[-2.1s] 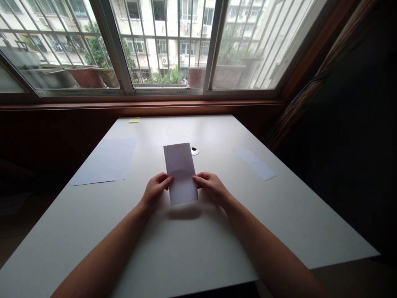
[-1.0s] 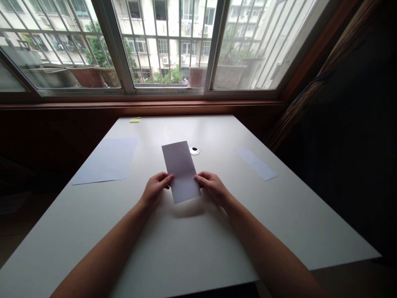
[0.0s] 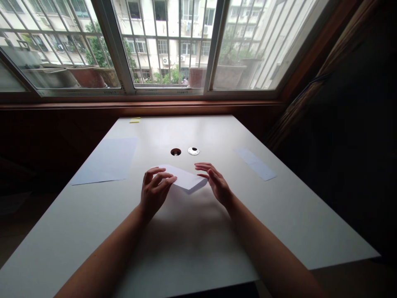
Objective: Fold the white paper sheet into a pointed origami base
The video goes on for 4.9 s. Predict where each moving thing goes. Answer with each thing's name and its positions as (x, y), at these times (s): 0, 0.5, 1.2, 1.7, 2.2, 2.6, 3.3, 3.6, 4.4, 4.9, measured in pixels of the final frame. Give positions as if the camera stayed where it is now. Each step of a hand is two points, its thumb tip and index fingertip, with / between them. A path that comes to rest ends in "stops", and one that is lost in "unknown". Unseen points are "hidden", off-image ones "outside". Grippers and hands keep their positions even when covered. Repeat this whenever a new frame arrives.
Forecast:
folded white paper sheet: (184, 178) (185, 179) (188, 181) (184, 184) (183, 175) (186, 179) (181, 192) (186, 196) (187, 203) (186, 206)
left hand: (171, 182)/(177, 179) (172, 182)/(178, 176) (174, 185)/(179, 174) (174, 182)/(176, 181) (166, 175)/(165, 175) (175, 185)/(174, 186) (173, 178)/(174, 182) (178, 182)/(178, 185) (179, 185)/(178, 189) (175, 179)/(176, 173)
right hand: (210, 169)/(198, 168) (196, 182)/(194, 183) (197, 177)/(195, 180) (194, 182)/(196, 186) (196, 185)/(196, 183) (204, 174)/(203, 172) (192, 183)/(195, 189) (195, 177)/(194, 181) (198, 173)/(195, 176) (196, 176)/(195, 180)

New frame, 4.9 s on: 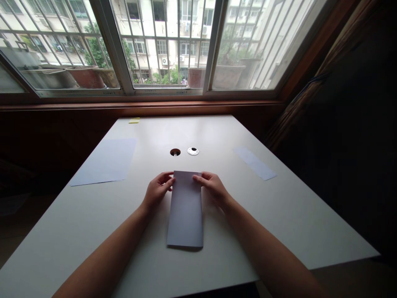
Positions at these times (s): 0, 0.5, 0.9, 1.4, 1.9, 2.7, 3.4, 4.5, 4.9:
folded white paper sheet: (186, 207) (182, 208) (183, 207) (184, 204) (184, 204) (183, 203) (186, 194) (191, 209) (190, 210)
left hand: (175, 180)/(176, 173) (174, 179)/(174, 169) (174, 179)/(174, 173) (174, 180)/(174, 170) (176, 181)/(177, 171) (176, 182)/(178, 182) (177, 180)/(178, 184) (172, 180)/(175, 183) (171, 178)/(174, 182)

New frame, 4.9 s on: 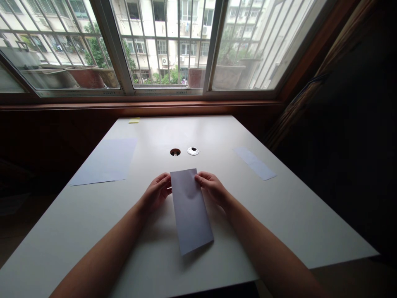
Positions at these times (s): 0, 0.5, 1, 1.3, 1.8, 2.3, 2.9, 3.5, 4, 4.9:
folded white paper sheet: (190, 209) (189, 206) (186, 200) (184, 199) (190, 192) (186, 188) (186, 191) (190, 187) (189, 186) (186, 177)

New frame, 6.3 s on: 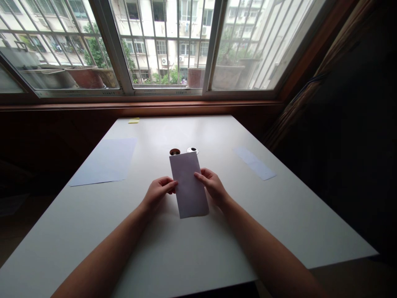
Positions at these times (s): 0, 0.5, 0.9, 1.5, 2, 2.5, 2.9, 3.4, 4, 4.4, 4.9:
folded white paper sheet: (189, 185) (189, 196) (189, 195) (193, 204) (188, 198) (187, 196) (188, 199) (187, 197) (193, 199) (192, 217) (190, 214)
left hand: (178, 183)/(176, 188) (173, 178)/(172, 183) (173, 179)/(171, 183) (178, 183)/(176, 189) (173, 179)/(171, 184) (171, 177)/(170, 182) (173, 177)/(174, 178) (168, 174)/(165, 180) (172, 177)/(172, 176) (179, 191)/(179, 191) (177, 190)/(176, 193)
right hand: (198, 174)/(196, 177) (193, 180)/(191, 182) (196, 176)/(196, 182) (194, 176)/(192, 181) (207, 167)/(202, 172) (195, 177)/(194, 182) (195, 178)/(196, 184) (193, 180)/(193, 184) (196, 182)/(195, 186) (193, 197)/(192, 199) (195, 198)/(195, 199)

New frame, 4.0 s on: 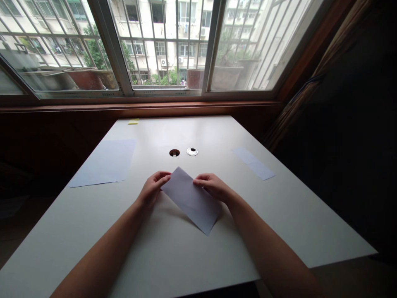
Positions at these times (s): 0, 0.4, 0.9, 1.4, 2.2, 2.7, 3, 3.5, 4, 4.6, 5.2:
folded white paper sheet: (192, 199) (191, 216) (189, 213) (183, 203) (183, 192) (179, 206) (179, 208) (180, 214) (193, 199) (194, 193) (185, 197)
left hand: (171, 177)/(171, 175) (178, 191)/(178, 191) (176, 190)/(175, 193) (168, 184)/(167, 187) (166, 180)/(166, 183) (169, 188)/(170, 191) (171, 192)/(173, 195) (175, 194)/(177, 197) (169, 190)/(170, 193) (168, 183)/(169, 180) (170, 185)/(169, 188)
right hand: (195, 181)/(194, 185) (192, 196)/(191, 198) (194, 197)/(194, 199) (204, 188)/(204, 191) (203, 175)/(202, 177) (195, 185)/(196, 186) (194, 186)/(195, 188) (193, 187)/(194, 188) (208, 177)/(209, 179) (211, 174)/(212, 176) (206, 176)/(206, 178)

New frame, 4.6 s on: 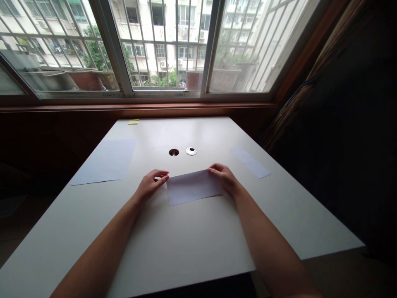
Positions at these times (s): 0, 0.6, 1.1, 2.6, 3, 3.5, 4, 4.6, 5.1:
folded white paper sheet: (193, 187) (185, 191) (184, 184) (182, 194) (176, 188) (178, 183) (178, 182) (181, 178) (187, 165)
left hand: (168, 177)/(169, 175) (171, 180)/(170, 183) (167, 175)/(167, 178) (168, 176)/(167, 180) (160, 172)/(160, 176) (159, 169)/(159, 173) (157, 169)/(158, 172) (155, 167)/(156, 170) (163, 172)/(162, 168)
right hand: (209, 170)/(210, 172) (204, 172)/(204, 173) (207, 165)/(207, 162) (191, 180)/(192, 182) (197, 175)/(198, 178) (202, 168)/(203, 172) (202, 167)/(201, 167) (204, 167)/(204, 170) (210, 161)/(208, 164)

